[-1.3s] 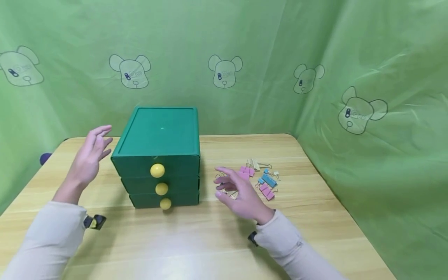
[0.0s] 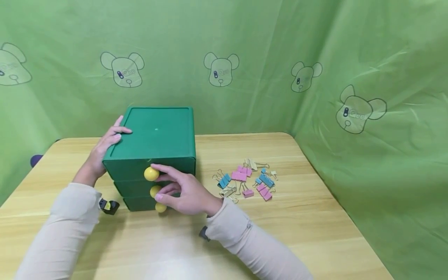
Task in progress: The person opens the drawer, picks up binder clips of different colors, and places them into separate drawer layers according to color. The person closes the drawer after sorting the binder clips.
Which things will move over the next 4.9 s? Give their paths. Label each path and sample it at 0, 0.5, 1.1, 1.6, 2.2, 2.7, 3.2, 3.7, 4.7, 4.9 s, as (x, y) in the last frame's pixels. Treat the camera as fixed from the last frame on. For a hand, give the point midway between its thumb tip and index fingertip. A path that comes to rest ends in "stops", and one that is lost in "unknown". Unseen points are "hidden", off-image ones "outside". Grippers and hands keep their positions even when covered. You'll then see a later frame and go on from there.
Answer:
green top drawer with yellow knob: (151, 169) (151, 171) (149, 181) (149, 186) (149, 190) stops
right hand: (165, 181) (164, 184) (163, 195) (162, 204) (162, 213) (164, 214) (188, 210) (226, 175) (238, 173) (237, 177)

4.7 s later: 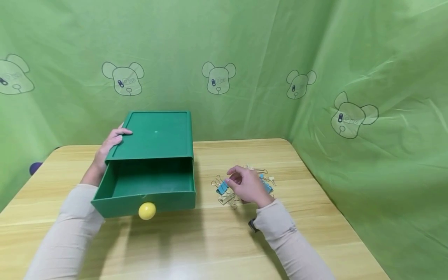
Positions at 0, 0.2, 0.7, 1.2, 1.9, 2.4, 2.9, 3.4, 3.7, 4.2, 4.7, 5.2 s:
pale yellow binder clip bunch: (227, 199) (227, 199) (227, 199) (223, 196) (220, 192) (220, 191) (220, 187) (219, 183) (220, 180) (217, 175) (214, 169) (210, 164)
right hand: (237, 178) (236, 182) (234, 194) (232, 198) (233, 195) (233, 193) (232, 189) (232, 185) (231, 183) (230, 177) (228, 174) (225, 168)

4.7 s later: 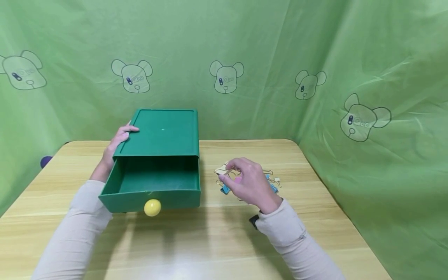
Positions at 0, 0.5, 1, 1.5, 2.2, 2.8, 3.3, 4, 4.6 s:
pale yellow binder clip bunch: (222, 170) (219, 164) (214, 161) (205, 160) (195, 160) (186, 161) (179, 162) (178, 166) (176, 182)
right hand: (234, 174) (231, 168) (226, 166) (219, 166) (209, 165) (199, 166) (192, 168) (192, 171) (197, 165)

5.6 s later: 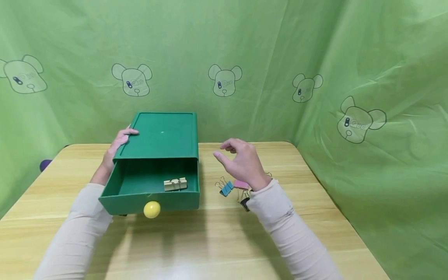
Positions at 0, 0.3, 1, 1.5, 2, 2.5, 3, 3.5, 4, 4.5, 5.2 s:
large pale yellow binder clip: (255, 173) (255, 173) (255, 173) (255, 173) (255, 173) (253, 171) (253, 172) (257, 168) (259, 163) (258, 162) (256, 158)
right hand: (229, 152) (236, 150) (255, 152) (264, 159) (266, 169) (263, 172) (263, 173) (266, 168) (267, 161) (267, 158) (264, 155)

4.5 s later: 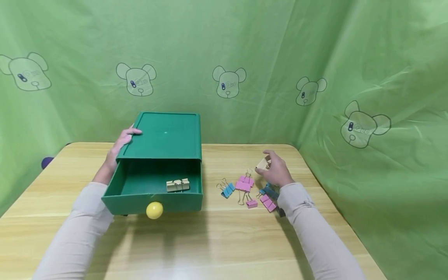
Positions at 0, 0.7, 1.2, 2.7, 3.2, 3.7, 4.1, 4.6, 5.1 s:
large pale yellow binder clip: (262, 164) (259, 161) (255, 157) (244, 152) (239, 152) (232, 152) (225, 154) (214, 155) (204, 160)
right hand: (270, 160) (266, 158) (262, 154) (250, 150) (246, 151) (240, 152) (233, 154) (223, 156) (213, 160)

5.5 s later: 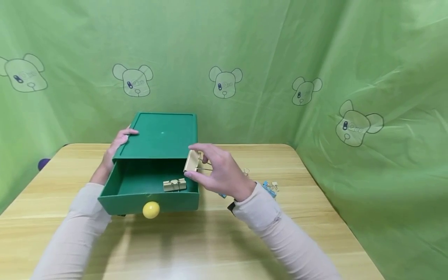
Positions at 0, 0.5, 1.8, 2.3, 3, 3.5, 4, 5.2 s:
large pale yellow binder clip: (192, 162) (181, 162) (164, 176) stops
right hand: (199, 161) (188, 162) (196, 159) (223, 154) (260, 154) (276, 162) (282, 173) (289, 184)

